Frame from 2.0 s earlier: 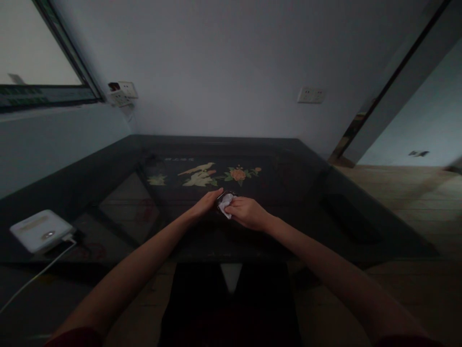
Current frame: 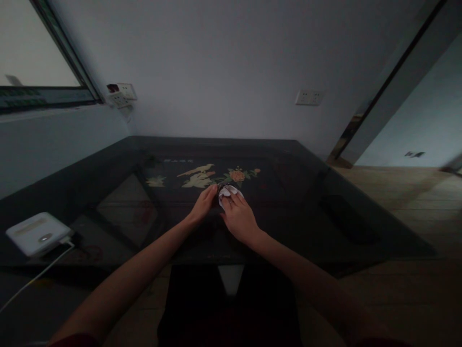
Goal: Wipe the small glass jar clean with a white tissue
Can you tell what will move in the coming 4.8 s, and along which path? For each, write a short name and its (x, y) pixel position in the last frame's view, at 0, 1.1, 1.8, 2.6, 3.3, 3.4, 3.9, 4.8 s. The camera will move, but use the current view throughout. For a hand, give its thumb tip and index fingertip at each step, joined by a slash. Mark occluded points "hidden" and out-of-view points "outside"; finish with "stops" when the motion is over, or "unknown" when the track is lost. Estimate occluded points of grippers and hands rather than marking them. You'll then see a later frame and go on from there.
small clear glass jar: (226, 196) (222, 187) (229, 193) (221, 187) (222, 190) (223, 191) (223, 193) (215, 191)
left hand: (218, 186)/(223, 190) (215, 184)/(222, 181) (222, 185)/(229, 188) (211, 180)/(220, 180) (214, 183)/(222, 187) (214, 183)/(220, 187) (214, 184)/(223, 187) (209, 184)/(221, 182)
right hand: (222, 211)/(220, 197) (221, 200)/(219, 186) (230, 206)/(221, 199) (217, 202)/(215, 196) (216, 205)/(220, 194) (215, 206)/(218, 199) (218, 206)/(220, 192) (231, 203)/(222, 195)

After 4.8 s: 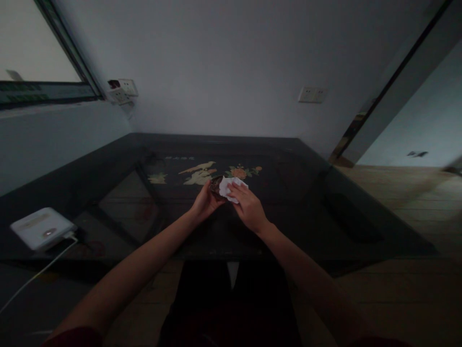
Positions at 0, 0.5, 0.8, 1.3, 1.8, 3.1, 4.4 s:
white tissue: (231, 188) (218, 189) (220, 188) (226, 183) (228, 186) (221, 187) (235, 206)
left hand: (211, 181)/(224, 179) (217, 190)/(225, 183) (220, 188)/(228, 185) (222, 186)/(228, 183) (209, 179)/(221, 176) unknown
right hand: (233, 200)/(224, 192) (219, 204)/(211, 187) (221, 201)/(214, 188) (225, 196)/(218, 183) (226, 200)/(218, 186) (222, 203)/(210, 192) (240, 194)/(242, 184)

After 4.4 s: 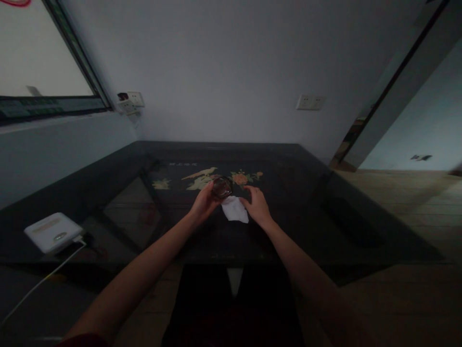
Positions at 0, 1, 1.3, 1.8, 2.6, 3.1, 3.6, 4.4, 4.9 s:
small clear glass jar: (222, 188) (232, 198) (233, 199) (248, 186) (242, 188) (242, 190) (246, 189) stops
white tissue: (235, 209) (235, 209) (235, 209) (235, 209) (223, 189) (235, 187) (239, 185) stops
left hand: (214, 182)/(220, 179) (234, 214)/(231, 179) (234, 215)/(232, 182) (222, 190)/(220, 191) (221, 184)/(222, 183) (223, 187)/(238, 181) (234, 182)/(240, 178) (238, 191)/(239, 178) (239, 189)/(240, 178)
right hand: (241, 199)/(243, 189) (237, 209)/(234, 188) (237, 210)/(233, 190) (253, 185)/(247, 182) (249, 188)/(242, 185) (250, 187)/(242, 187) (249, 187)/(240, 189) (244, 189)/(239, 191) (241, 192)/(240, 188)

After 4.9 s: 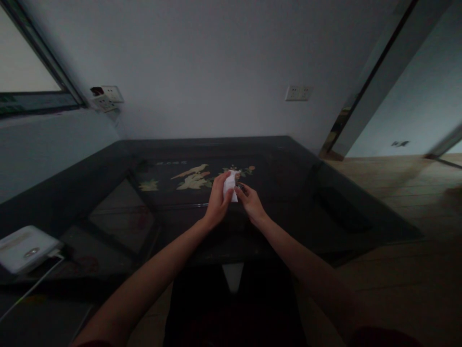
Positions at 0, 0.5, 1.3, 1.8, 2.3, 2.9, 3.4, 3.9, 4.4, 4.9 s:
small clear glass jar: (240, 186) (238, 186) (241, 188) (241, 187) (233, 188) (234, 191) (236, 188) (237, 187) (228, 191) (231, 190)
white tissue: (230, 185) (229, 181) (231, 183) (232, 183) (223, 178) (224, 183) (227, 184) (230, 181) (221, 177) (223, 180)
left hand: (230, 186)/(231, 175) (229, 187)/(233, 175) (234, 193)/(231, 172) (232, 190)/(231, 171) (219, 181)/(225, 173) (221, 179)/(227, 180) (229, 189)/(228, 174) (231, 190)/(232, 176) (214, 177)/(225, 179) (221, 181)/(226, 181)
right hand: (233, 188)/(231, 184) (230, 192)/(233, 181) (239, 185)/(233, 183) (238, 186)/(230, 186) (237, 187)/(231, 183) (226, 199)/(232, 181) (231, 190)/(233, 180) (231, 191)/(232, 182) (229, 196)/(232, 180) (233, 187)/(239, 181)

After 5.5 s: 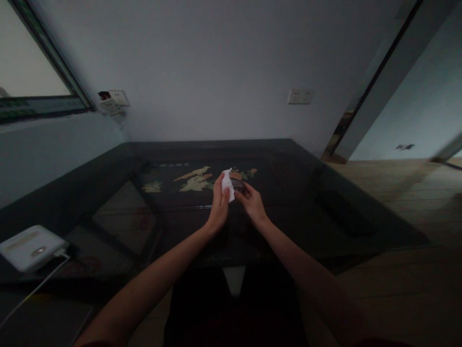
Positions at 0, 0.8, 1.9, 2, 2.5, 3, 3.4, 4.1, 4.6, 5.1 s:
white tissue: (227, 184) (218, 181) (231, 183) (234, 182) (225, 179) (234, 183) (226, 181) (225, 181) (238, 184) (227, 182)
left hand: (227, 188)/(224, 174) (211, 176)/(218, 173) (229, 190)/(231, 173) (236, 195)/(241, 177) (220, 182)/(226, 176) (234, 194)/(240, 177) (222, 185)/(227, 175) (221, 187)/(227, 174) (240, 201)/(250, 186) (223, 185)/(230, 182)
right hand: (233, 192)/(234, 182) (246, 185)/(240, 183) (244, 184)/(235, 185) (244, 185)/(236, 186) (238, 189)/(232, 190) (242, 186)/(235, 187) (239, 188)/(232, 188) (244, 185)/(237, 185) (243, 189)/(240, 190) (246, 184)/(238, 185)

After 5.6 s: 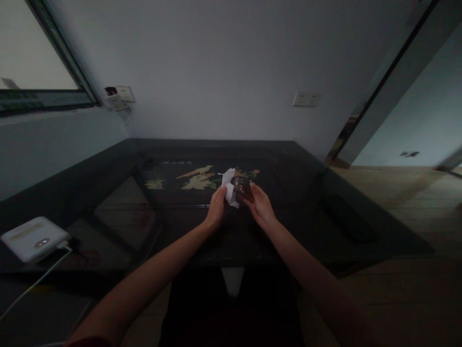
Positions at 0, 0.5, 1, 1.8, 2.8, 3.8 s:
white tissue: (230, 185) (234, 184) (241, 186) (225, 178) (226, 181) (232, 184)
left hand: (226, 185)/(233, 186) (232, 190)/(233, 174) (240, 196)/(245, 179) (220, 181)/(230, 179) (223, 184)/(229, 184) (229, 189)/(231, 175)
right hand: (252, 184)/(248, 185) (248, 184)/(240, 185) (253, 181)/(245, 183) (244, 189)/(239, 184) (244, 190)/(245, 181) (244, 190)/(241, 183)

